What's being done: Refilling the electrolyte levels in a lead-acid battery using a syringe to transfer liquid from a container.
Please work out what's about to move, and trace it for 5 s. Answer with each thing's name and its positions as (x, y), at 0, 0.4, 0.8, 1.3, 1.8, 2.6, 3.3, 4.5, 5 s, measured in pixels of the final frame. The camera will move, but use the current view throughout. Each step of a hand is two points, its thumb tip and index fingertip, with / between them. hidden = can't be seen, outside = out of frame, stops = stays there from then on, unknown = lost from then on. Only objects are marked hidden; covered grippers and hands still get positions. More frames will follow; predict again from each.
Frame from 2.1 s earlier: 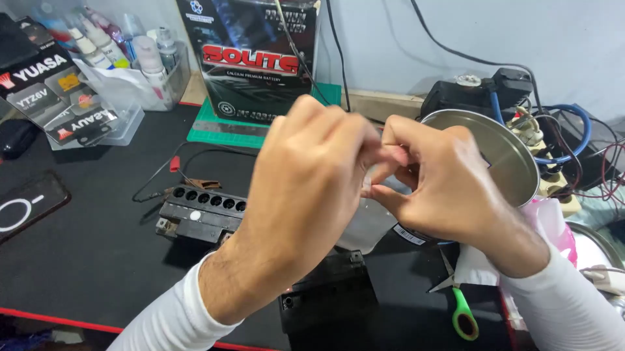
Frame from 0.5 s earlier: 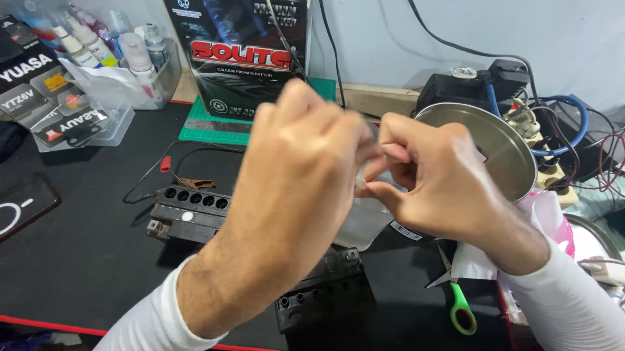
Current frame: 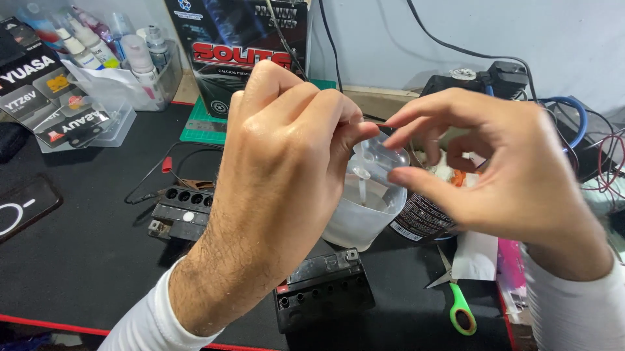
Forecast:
clear plastic syringe: (362, 173) (367, 177) (371, 172) (381, 169) (367, 168) (376, 166) (354, 165) (388, 168) (407, 162)
left hand: (376, 116)/(341, 132) (379, 111)/(350, 132) (387, 122)/(365, 135) (378, 141)/(372, 140) (362, 131)/(360, 137) (367, 128)/(370, 146) (356, 129)/(352, 143) (290, 253)/(274, 201) outside/(278, 257)
right hand: (388, 175)/(390, 126) (374, 189)/(373, 159) (365, 178)/(376, 181) (366, 181)/(380, 182) (364, 186)/(362, 175) (365, 185)/(377, 174) (432, 120)/(423, 110) (374, 161)/(381, 172) (399, 159)/(402, 152)

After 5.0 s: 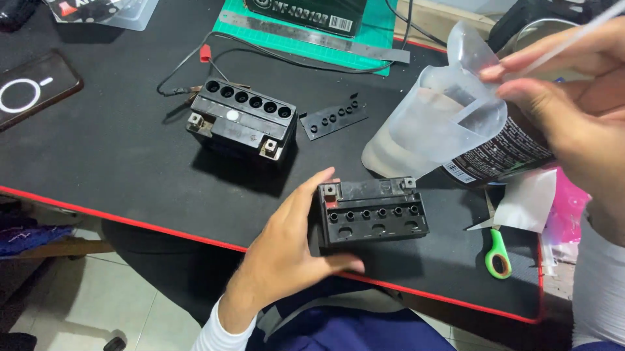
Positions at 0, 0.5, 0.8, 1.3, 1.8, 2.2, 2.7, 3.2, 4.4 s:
clear plastic syringe: (513, 78) (449, 174) (387, 182) (377, 187) (394, 187) (397, 189) (399, 191) (384, 187) (400, 198)
left hand: (362, 266)/(331, 171) (355, 258)/(330, 173) (354, 266)/(327, 171) (346, 218)/(336, 202) (340, 205)/(338, 202) (370, 259)/(305, 167) (359, 244)/(317, 173) stops
right hand: (502, 73)/(509, 65) (436, 172)/(437, 168) (382, 182)/(396, 173) (376, 189)/(426, 125) (372, 195)/(374, 191) (384, 185)/(388, 199) (391, 184)/(392, 202) (396, 197)/(428, 146) (398, 186)/(391, 203)

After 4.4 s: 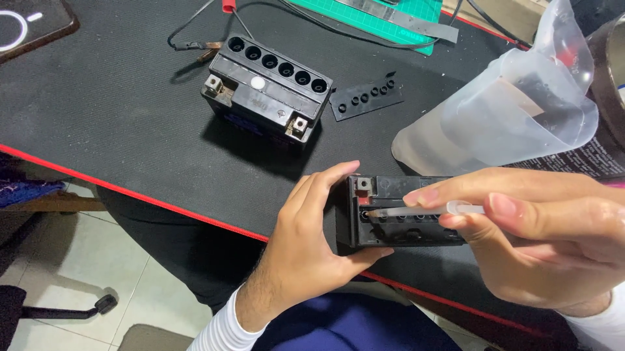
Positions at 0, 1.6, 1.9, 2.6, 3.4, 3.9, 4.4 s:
clear plastic syringe: (457, 208) hidden outside hidden hidden hidden hidden
black battery with red-marked terminal: (406, 212) (433, 217) stops
left hand: (392, 249)/(355, 165) (396, 268)/(351, 167) (508, 149)/(505, 87) (580, 65)/outside (521, 22)/(584, 26) (485, 17)/(532, 18) (356, 1)/(369, 0)

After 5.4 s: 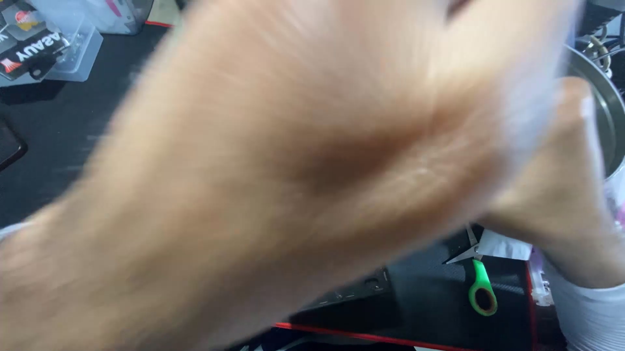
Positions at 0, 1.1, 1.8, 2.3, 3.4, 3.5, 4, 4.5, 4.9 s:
clear plastic syringe: hidden hidden hidden (406, 147) (399, 142) (403, 154) (411, 140) (421, 136) (421, 145)
left hand: (294, 85)/(300, 86) (296, 83)/(299, 84) (299, 80)/(300, 82) (293, 76)/(292, 79) (289, 69)/(286, 72) (288, 71)/(285, 74) (404, 80)/(407, 96) (397, 103)/(424, 96) (402, 92)/(425, 103)
right hand: (432, 140)/(483, 177) (414, 144)/(409, 161) (425, 150)/(432, 169) (398, 153)/(411, 152) (393, 158)/(410, 159) (399, 157)/(409, 167) (396, 149)/(404, 147) (424, 143)/(421, 102) (411, 169)/(427, 72)

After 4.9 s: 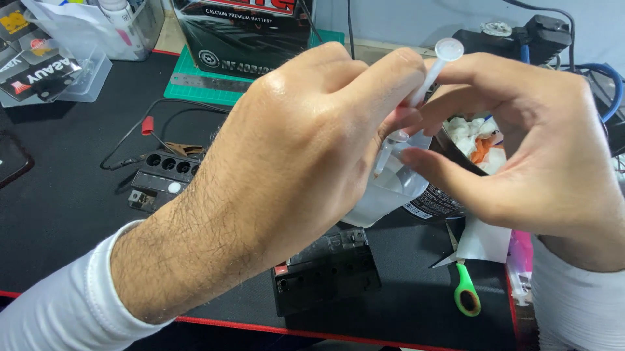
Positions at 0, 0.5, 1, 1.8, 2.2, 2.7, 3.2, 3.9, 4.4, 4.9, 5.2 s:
clear plastic syringe: (399, 135) (388, 142) (386, 146) (401, 155) (398, 148) hidden hidden (402, 142) (405, 134) (433, 105) (453, 91)
left hand: (384, 97)/(399, 102) (393, 73)/(409, 86) (378, 90)/(398, 98) (393, 71)/(413, 101) (385, 61)/(419, 79) (392, 65)/(421, 89) (404, 69)/(433, 92) (386, 73)/(391, 99) (308, 166)/(307, 177) (212, 330)/(199, 300) (309, 333)/(246, 264)
right hand: (395, 161)/(403, 84) (386, 163)/(393, 112) (373, 160)/(413, 99) (389, 166)/(402, 108) (400, 158)/(434, 63) (404, 154)/(436, 63) (396, 165)/(411, 87) (374, 164)/(405, 94) (380, 151)/(422, 72) (416, 114)/outside (434, 85)/(455, 94)

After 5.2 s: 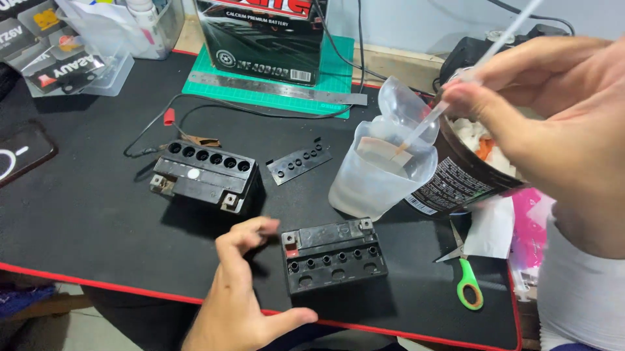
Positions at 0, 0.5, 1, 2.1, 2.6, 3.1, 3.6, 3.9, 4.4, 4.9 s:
clear plastic syringe: (459, 86) (402, 183) (316, 227) (371, 223) (345, 243) (345, 240) (350, 239) (350, 237) (351, 243) (351, 244)
left hand: (318, 316)/(260, 248) (320, 302)/(295, 240) (317, 305)/(293, 240) (321, 302)/(296, 235) (322, 301)/(297, 235) (319, 302)/(296, 234) (318, 303)/(295, 236) (318, 304)/(296, 237) (318, 306)/(298, 241) (320, 306)/(299, 243)
right hand: (442, 80)/(461, 88) (387, 181)/(393, 196) (317, 221)/(377, 143) (361, 223)/(426, 143) (353, 245)/(404, 188) (346, 247)/(402, 182) (348, 242)/(399, 176) (342, 239)/(397, 185) (345, 244)/(396, 213) (345, 252)/(380, 214)

